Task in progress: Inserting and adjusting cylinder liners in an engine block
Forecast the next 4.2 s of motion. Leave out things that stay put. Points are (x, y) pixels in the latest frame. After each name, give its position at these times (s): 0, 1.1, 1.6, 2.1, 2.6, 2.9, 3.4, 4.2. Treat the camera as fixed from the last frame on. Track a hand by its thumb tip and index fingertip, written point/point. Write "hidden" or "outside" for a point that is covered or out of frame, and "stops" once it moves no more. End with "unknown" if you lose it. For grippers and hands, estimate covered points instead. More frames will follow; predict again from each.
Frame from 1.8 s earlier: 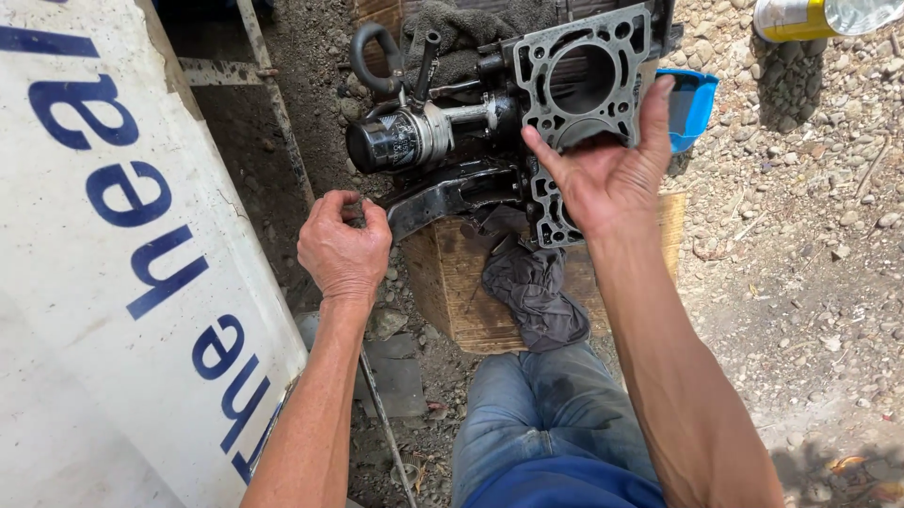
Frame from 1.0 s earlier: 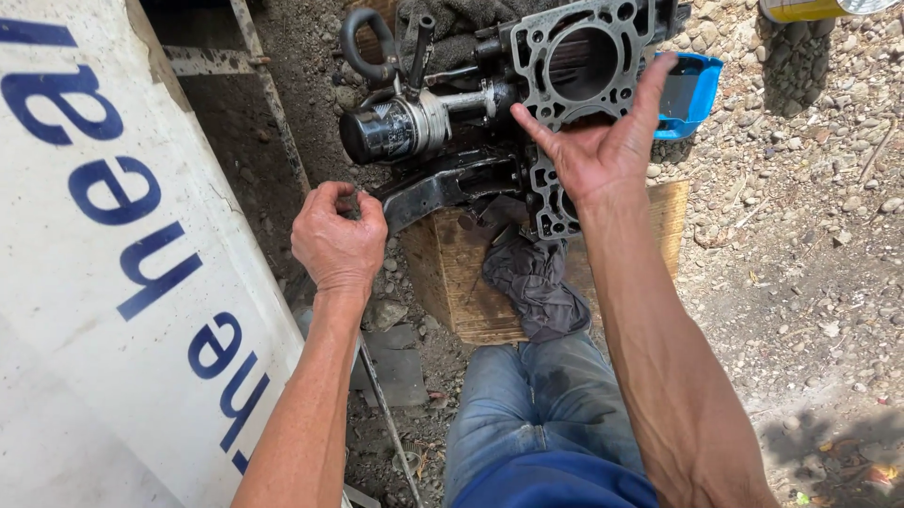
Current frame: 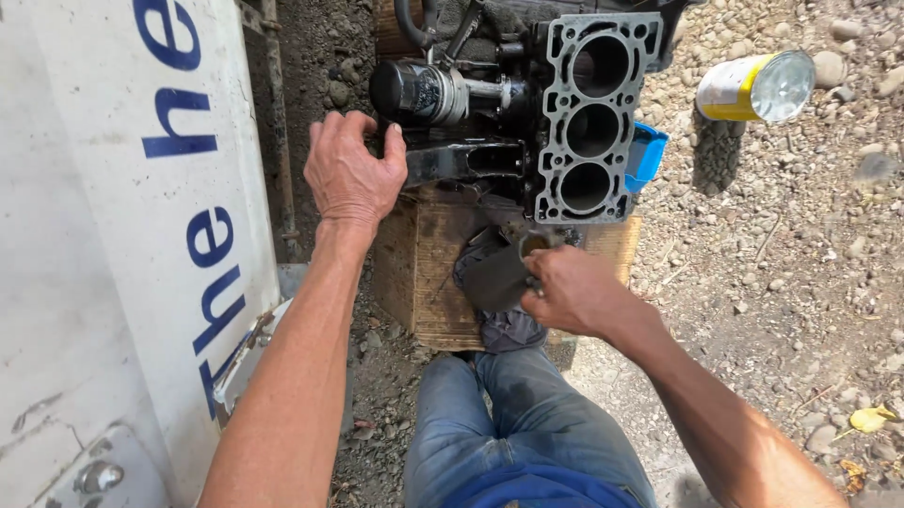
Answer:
rolled dark grey sandpaper sheet: (503, 275) (355, 445) (380, 454) (402, 461) (364, 420) (353, 419) stops
left hand: (397, 136)/(373, 135) (375, 473)/(353, 475) unknown
right hand: (533, 295)/(541, 292) (657, 141)/(594, 128) (666, 112)/(635, 99) (643, 206)/(597, 144) (610, 224)/(621, 143) (583, 210)/(610, 138) (591, 161)/(620, 116) (714, 168)/(688, 173)

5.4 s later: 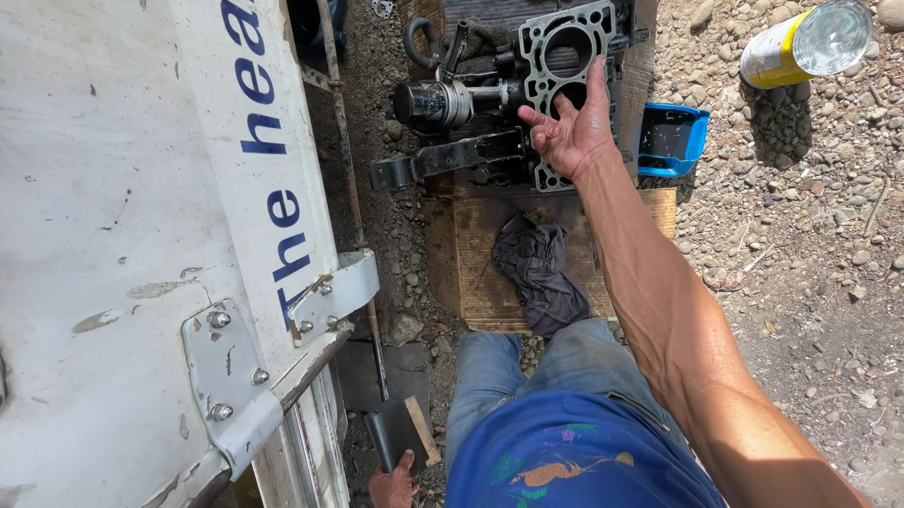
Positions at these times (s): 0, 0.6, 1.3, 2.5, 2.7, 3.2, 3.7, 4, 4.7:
rolled dark grey sandpaper sheet: (400, 433) (403, 433) (404, 431) (409, 434) (408, 429) (411, 429) (406, 429) (406, 430) (401, 465)
left hand: (408, 454)/(402, 458) (410, 454)/(407, 461) (411, 453)/(405, 462) (416, 454)/(412, 461) (415, 449)/(410, 458) (417, 449)/(411, 455) (414, 449)/(409, 455) (414, 452)/(410, 458) (409, 487)/(405, 496)
right hand: (612, 63)/(554, 96) (626, 44)/(547, 79) (625, 70)/(565, 85) (585, 170)/(557, 127) (592, 171)/(558, 127) (581, 165)/(569, 128) (596, 126)/(607, 136) (594, 123)/(568, 96) (565, 101)/(533, 48)

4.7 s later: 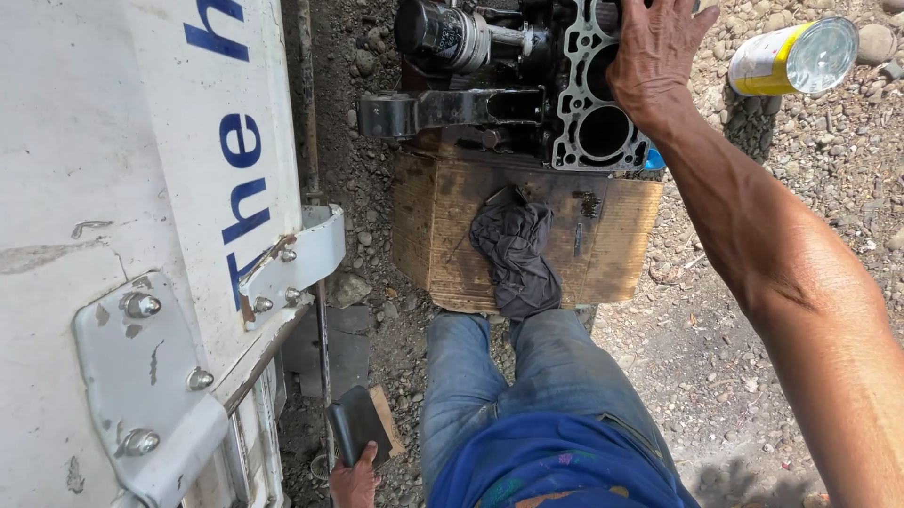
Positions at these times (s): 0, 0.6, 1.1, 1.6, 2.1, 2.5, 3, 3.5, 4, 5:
rolled dark grey sandpaper sheet: (363, 423) (364, 384) (468, 299) (570, 249) (624, 228) (725, 68) (659, 9) (641, 11) (654, 49) (630, 45)
left hand: (370, 447)/(365, 455) (370, 410)/(368, 414) (475, 340)/(468, 328) (567, 286)/(536, 233) (606, 324)/(619, 259) (560, 246)/(569, 206) (603, 69)/outside (612, 25)/outside (612, 65)/outside (416, 45)/(392, 69)
right hand: (637, 47)/outside (658, 31)/outside (658, 150)/(647, 153) (604, 251)/(592, 233) (599, 233)/(605, 221) (691, 78)/(722, 31) (640, 42)/outside (631, 63)/outside (625, 77)/(652, 26) (551, 68)/(608, 70)

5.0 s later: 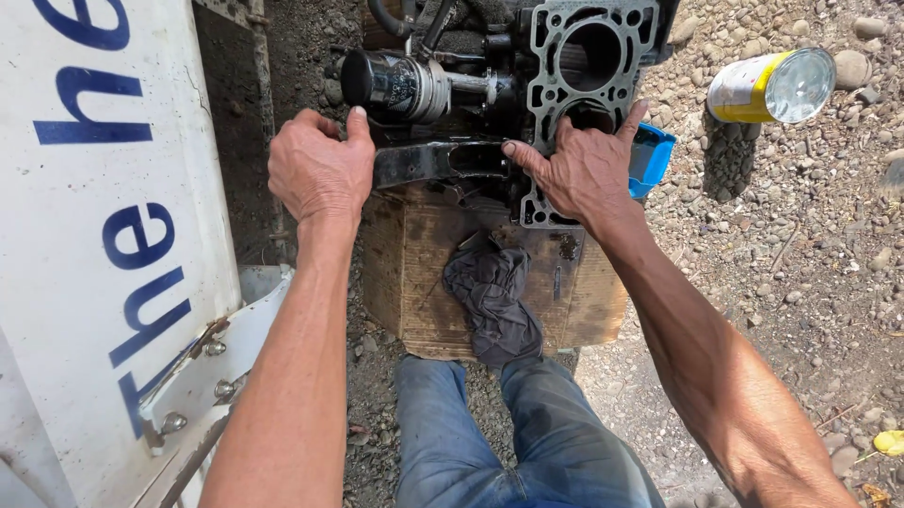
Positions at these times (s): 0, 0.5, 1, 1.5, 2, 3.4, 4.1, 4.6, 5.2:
rolled dark grey sandpaper sheet: (586, 119) (571, 112) (576, 110) (581, 110) (591, 103) (574, 121) (571, 117) (575, 115) (561, 130)
left hand: (362, 119)/(339, 142) (347, 119)/(333, 137) (347, 123)/(336, 141) (347, 123)/(334, 141) (346, 123)/(334, 141) (337, 119)/(332, 141) (341, 122)/(332, 143) (341, 124)/(332, 147) (341, 129)/(329, 148)
right hand: (504, 144)/(567, 138) (505, 170)/(562, 92) (489, 145)/(537, 83) (534, 111)/(562, 164) (550, 95)/(569, 144) (499, 170)/(561, 132) (508, 130)/(560, 176) (531, 128)/(566, 163) (567, 218)/(620, 174)

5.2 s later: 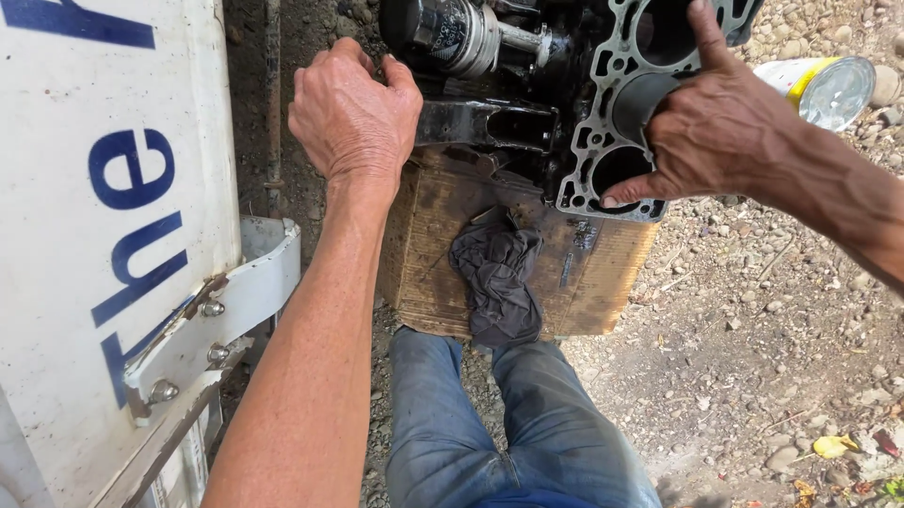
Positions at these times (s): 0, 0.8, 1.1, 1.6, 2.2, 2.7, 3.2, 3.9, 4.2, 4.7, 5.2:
rolled dark grey sandpaper sheet: (643, 103) (632, 104) (635, 103) (639, 109) (645, 104) (640, 103) (641, 104) (650, 85) (676, 83) (670, 85) (645, 79)
right hand: (626, 205)/(705, 164) (618, 193)/(701, 161) (618, 187)/(700, 162) (634, 214)/(709, 172) (630, 191)/(722, 165) (616, 182)/(699, 161) (612, 158)/(685, 161) (588, 90)/(642, 136) (624, 49)/(613, 129) (623, 72)/(643, 164) (695, 36)/(652, 27)

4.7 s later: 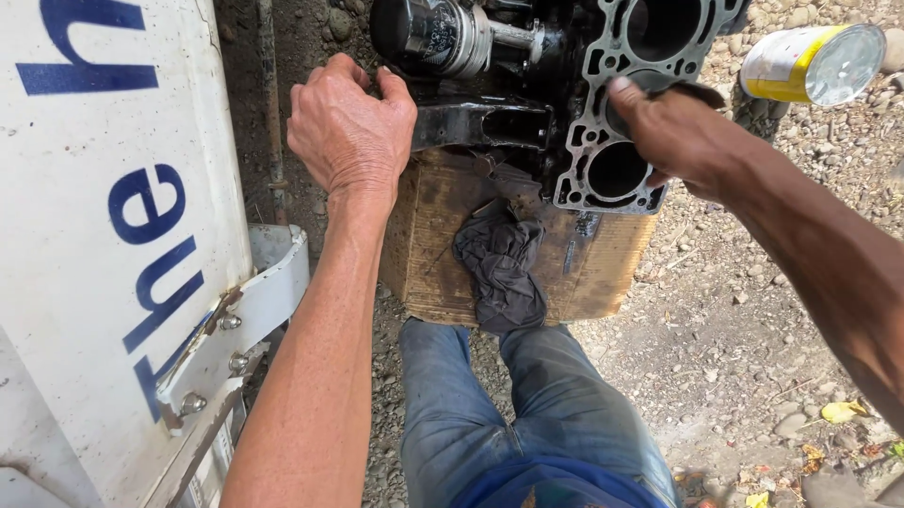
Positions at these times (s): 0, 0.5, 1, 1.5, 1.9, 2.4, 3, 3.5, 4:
rolled dark grey sandpaper sheet: (661, 93) (637, 85) (645, 85) (642, 88) (635, 90) (633, 98) (656, 111) (633, 105) (636, 109)
left hand: (383, 74)/(364, 97) (385, 72)/(370, 99) (384, 71)/(369, 95) (384, 72)/(368, 93) (383, 75)/(366, 97) (383, 72)/(365, 100) (382, 75)/(362, 101) (381, 77)/(367, 106) (489, 128)/(469, 94)
right hand: (614, 81)/(637, 169) (685, 44)/(643, 31) (716, 53)/(675, 33) (698, 47)/(657, 38) (695, 43)/(638, 38) (669, 26)/(642, 12) (588, 154)/(589, 125) (628, 196)/(687, 152) (609, 205)/(650, 132)

